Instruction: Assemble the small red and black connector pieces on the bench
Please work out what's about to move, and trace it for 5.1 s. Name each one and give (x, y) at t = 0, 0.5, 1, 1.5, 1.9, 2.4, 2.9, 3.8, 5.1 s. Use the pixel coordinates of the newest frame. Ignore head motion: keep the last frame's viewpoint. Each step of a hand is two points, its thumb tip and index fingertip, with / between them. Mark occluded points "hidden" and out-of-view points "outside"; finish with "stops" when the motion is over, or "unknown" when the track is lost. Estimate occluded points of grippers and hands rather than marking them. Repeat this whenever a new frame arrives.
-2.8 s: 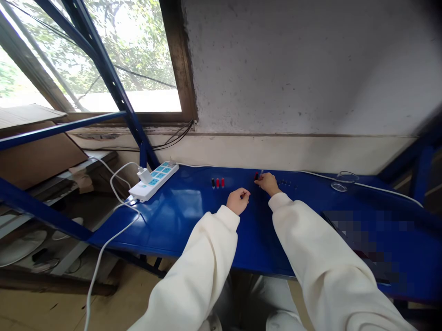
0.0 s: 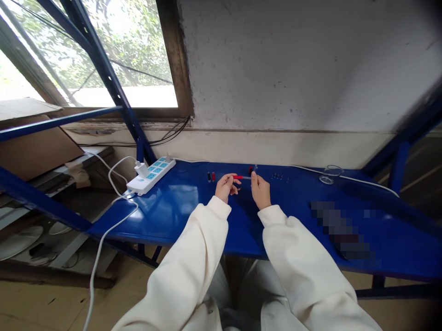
small red connector: (238, 177) (239, 182) (237, 184) (254, 178) (250, 174) stops
small red connector: (213, 177) (213, 177) (213, 177) (213, 177) (213, 177) (213, 177) (213, 177) hidden (234, 178)
clear plastic cap: (247, 177) hidden hidden hidden (256, 170) stops
left hand: (233, 175)/(236, 176) (237, 176)/(238, 179) (237, 178)/(237, 180) (235, 183)/(236, 182) (236, 185)/(238, 183) (238, 187)/(241, 184) (238, 187)/(241, 185) (221, 180)/(211, 169) (233, 175)/(234, 175)
right hand: (254, 175)/(249, 184) (242, 179)/(241, 181) (236, 189)/(237, 189) (253, 182)/(255, 183) (250, 178)/(252, 178) (254, 180)/(254, 178) (253, 177)/(255, 180) (253, 179)/(253, 184) (242, 184)/(242, 182)

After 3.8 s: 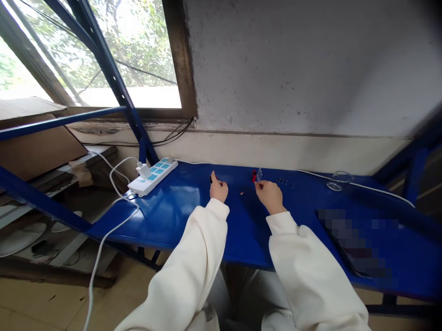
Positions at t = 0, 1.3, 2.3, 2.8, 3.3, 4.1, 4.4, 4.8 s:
small red connector: hidden (237, 182) (243, 187) (262, 184) (255, 182) stops
clear plastic cap: hidden (244, 187) hidden hidden hidden (260, 180) stops
left hand: (224, 184)/(214, 171) (236, 179)/(237, 179) (243, 185)/(244, 184) (242, 192)/(245, 189) (243, 194)/(248, 192) (244, 194)/(248, 192) (244, 194)/(249, 192) (236, 183)/(230, 171)
right hand: (257, 183)/(257, 188) (246, 189)/(245, 186) (242, 192)/(242, 193) (259, 186)/(260, 188) (254, 184)/(255, 186) (255, 185)/(257, 186) stops

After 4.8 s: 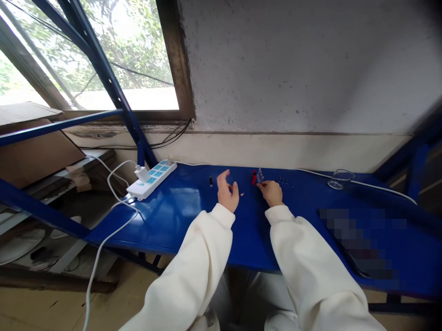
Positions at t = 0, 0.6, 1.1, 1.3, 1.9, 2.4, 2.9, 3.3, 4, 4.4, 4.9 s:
small black connector: (211, 182) (211, 181) (223, 181) (238, 183) (241, 184) (241, 183) (240, 183) (235, 182) (239, 183) stops
left hand: (236, 184)/(230, 172) (219, 180)/(202, 177) (227, 177)/(225, 179) (237, 181)/(238, 180) (240, 183)/(241, 180) (239, 182)/(238, 179) (238, 183)/(237, 180) stops
right hand: (258, 184)/(260, 186) (261, 187)/(263, 186) (249, 183)/(248, 189) (248, 183)/(246, 192) (249, 183)/(247, 193) (249, 183)/(247, 188) (248, 183)/(247, 185) (251, 181)/(250, 185) (247, 184)/(246, 189) (248, 185)/(246, 186) (249, 185)/(245, 182)

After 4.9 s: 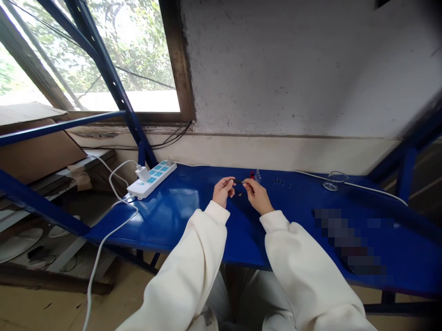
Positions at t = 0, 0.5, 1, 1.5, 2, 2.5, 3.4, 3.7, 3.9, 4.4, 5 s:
small black connector: (237, 182) (238, 183) (230, 181) (234, 186) (240, 191) (250, 184) (250, 184) (250, 185) (244, 184) (238, 184) (244, 183)
clear plastic cap: hidden hidden (243, 180) (236, 180) (246, 188) (258, 186) (259, 186) (259, 185) (258, 186) (254, 189) (254, 191)
left hand: (234, 180)/(234, 179) (236, 181)/(236, 180) (225, 176)/(226, 182) (236, 181)/(235, 185) (249, 196)/(247, 192) (255, 187)/(252, 188) (252, 189)/(254, 183) (249, 188)/(249, 187) (246, 186)/(245, 184) (240, 184)/(240, 182) (245, 186)/(245, 177)
right hand: (246, 185)/(243, 182) (246, 184)/(246, 192) (252, 182)/(251, 191) (241, 187)/(239, 187) (248, 196)/(247, 197) (259, 188)/(259, 191) (259, 190)/(260, 190) (259, 189)/(259, 190) (258, 188)/(258, 189) (251, 191)/(252, 193) (252, 192)/(253, 194)

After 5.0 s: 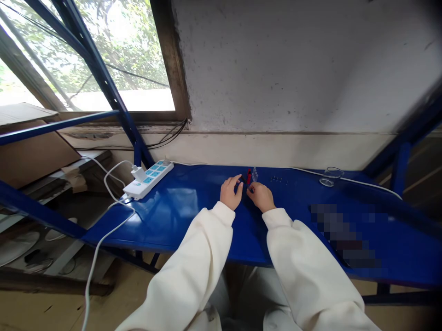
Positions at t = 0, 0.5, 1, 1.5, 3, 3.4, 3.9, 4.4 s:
small black connector: (241, 181) (248, 183) (241, 184) (238, 181) (222, 179) (213, 181) stops
left hand: (241, 184)/(242, 176) (245, 187)/(249, 178) (243, 183)/(242, 182) (243, 183)/(240, 184) (226, 184)/(223, 185) (214, 186)/(213, 186) (214, 186)/(212, 186) (232, 188)/(229, 186)
right hand: (250, 190)/(250, 192) (249, 188)/(251, 189) (246, 187)/(246, 189) (244, 187)/(245, 188) (242, 189)/(241, 183) (245, 187)/(242, 184) (259, 189)/(261, 188) (256, 187)/(259, 186)

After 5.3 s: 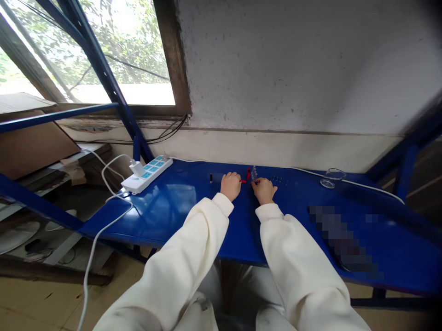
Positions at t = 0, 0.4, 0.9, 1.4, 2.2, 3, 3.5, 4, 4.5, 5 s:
small red connector: (244, 181) (237, 183) (237, 181) (243, 182) (243, 182) (238, 183) (217, 176) stops
clear plastic cap: (254, 177) (252, 180) (246, 183) hidden hidden hidden hidden hidden hidden hidden
left hand: (240, 181)/(241, 182) (233, 184)/(234, 184) (232, 183)/(232, 182) (238, 189)/(242, 178) (236, 189)/(241, 178) (235, 180)/(236, 179) (218, 173)/(218, 172) (216, 174)/(217, 173) (216, 173)/(216, 173) (237, 177)/(245, 166)
right hand: (254, 182)/(255, 182) (253, 183)/(253, 184) (245, 186)/(246, 189) (245, 185)/(246, 188) (242, 183)/(245, 186) (240, 186)/(240, 185) (241, 185)/(240, 179) (241, 185)/(240, 179) (241, 185)/(240, 180) (252, 185)/(252, 184)

